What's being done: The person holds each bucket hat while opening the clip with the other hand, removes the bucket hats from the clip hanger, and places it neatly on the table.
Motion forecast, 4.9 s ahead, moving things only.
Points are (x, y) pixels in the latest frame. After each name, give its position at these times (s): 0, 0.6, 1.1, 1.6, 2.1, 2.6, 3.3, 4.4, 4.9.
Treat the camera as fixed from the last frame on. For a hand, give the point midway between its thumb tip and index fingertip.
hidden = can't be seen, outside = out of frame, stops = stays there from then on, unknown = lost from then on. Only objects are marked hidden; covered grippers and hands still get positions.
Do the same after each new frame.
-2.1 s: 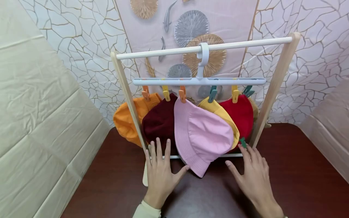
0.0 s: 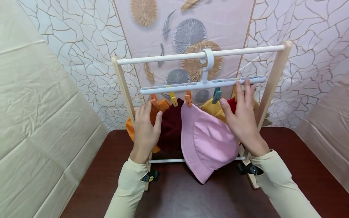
light blue clip hanger: (204, 85) (217, 84) (220, 84) (221, 85) (222, 87) (222, 88) (224, 87) (218, 86) (218, 86)
orange bucket hat: (155, 118) (167, 135) (175, 139) (172, 136) (176, 153) (175, 159) (175, 165) (163, 168) (162, 175)
left hand: (160, 104) (177, 112) (186, 121) (182, 125) (185, 133) (185, 136) (184, 139) (166, 150) unknown
right hand: (231, 91) (223, 87) (195, 94) (193, 105) (181, 119) (180, 121) (177, 117) (187, 146) (176, 177)

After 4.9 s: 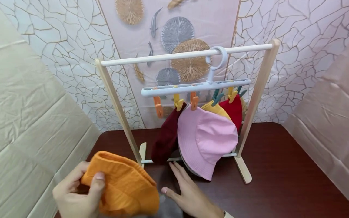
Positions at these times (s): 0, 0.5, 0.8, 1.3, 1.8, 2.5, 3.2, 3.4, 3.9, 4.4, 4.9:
light blue clip hanger: (208, 85) (208, 85) (208, 85) (208, 85) (208, 85) (208, 85) (208, 85) (207, 85) (206, 85) (197, 82) (188, 83)
orange bucket hat: (149, 180) (148, 181) (157, 186) (169, 191) (172, 195) (178, 190) (187, 191) (189, 195) stops
right hand: (168, 176) (185, 201) (190, 194) (205, 187) (205, 191) (196, 199) (229, 107) (226, 93) (222, 93) (215, 92) (215, 88)

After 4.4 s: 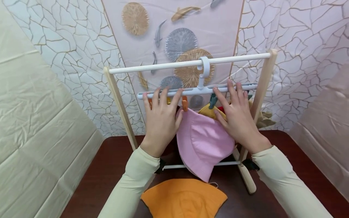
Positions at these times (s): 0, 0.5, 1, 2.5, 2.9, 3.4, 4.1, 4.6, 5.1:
light blue clip hanger: (200, 90) (191, 91) (183, 90) (165, 93) (159, 93) (152, 93) (159, 95) stops
khaki woven bucket hat: (263, 119) (263, 119) hidden (225, 135) (218, 130) (216, 147) (222, 160) stops
left hand: (184, 100) (176, 103) (172, 103) (210, 104) (201, 102) (195, 100) (208, 119) (211, 120) (214, 117)
right hand: (218, 100) (218, 95) (219, 95) (224, 112) (214, 120) (209, 128) (214, 135) (212, 136) (216, 141)

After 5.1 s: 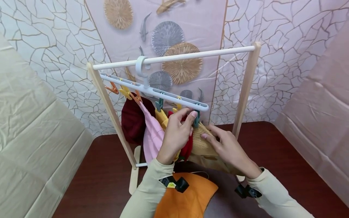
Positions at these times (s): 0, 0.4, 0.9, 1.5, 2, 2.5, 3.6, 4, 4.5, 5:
khaki woven bucket hat: (208, 151) (211, 159) (216, 159) (222, 166) (216, 175) (208, 182) (206, 185) (206, 187) (207, 186) (204, 187)
left hand: (202, 112) (201, 108) (192, 121) (197, 158) (198, 171) (189, 180) (205, 193) (205, 194) (204, 189) (185, 147)
right hand: (205, 134) (209, 141) (225, 140) (241, 147) (237, 151) (224, 158) (209, 176) (209, 171) (196, 109) (187, 95)

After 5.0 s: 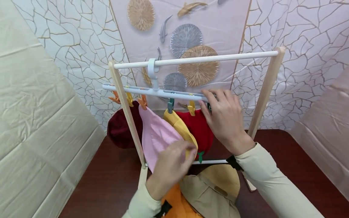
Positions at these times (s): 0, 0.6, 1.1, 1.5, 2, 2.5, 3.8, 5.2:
light blue clip hanger: (156, 93) (166, 91) (176, 89) (183, 89) stops
red bucket hat with green sprout: (200, 130) (200, 130) (200, 130) (226, 123) (227, 126) (230, 132) (265, 145) (238, 174)
left hand: (199, 150) (161, 91) (167, 89) (173, 90) (204, 103) (225, 103) (235, 157) (214, 180)
right hand: (204, 98) (216, 93) (232, 89) (235, 110) (229, 116) (227, 119) (276, 135) (264, 163)

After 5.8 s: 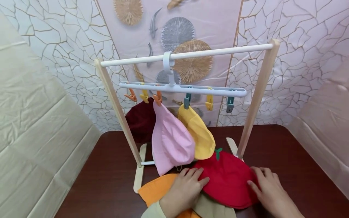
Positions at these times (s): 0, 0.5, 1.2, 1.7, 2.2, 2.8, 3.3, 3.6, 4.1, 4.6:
light blue clip hanger: (173, 88) (173, 88) (173, 88) (174, 88) (178, 88) (194, 83) (213, 81) (218, 79) (221, 81) (214, 84)
red bucket hat with green sprout: (226, 179) (223, 180) (217, 184) stops
maroon bucket hat: (141, 121) (141, 121) (141, 121) (141, 121) (141, 121) (141, 121) (141, 121) (141, 121) (170, 123) (160, 125)
left hand: (209, 182) (218, 191) (201, 169) (159, 95) (149, 90) (157, 91) (171, 92) (172, 103) (178, 124) (166, 128)
right hand: (251, 175) (233, 179) (235, 146) (210, 107) (214, 101) (219, 90) (183, 99) (191, 97) (200, 99) (185, 101)

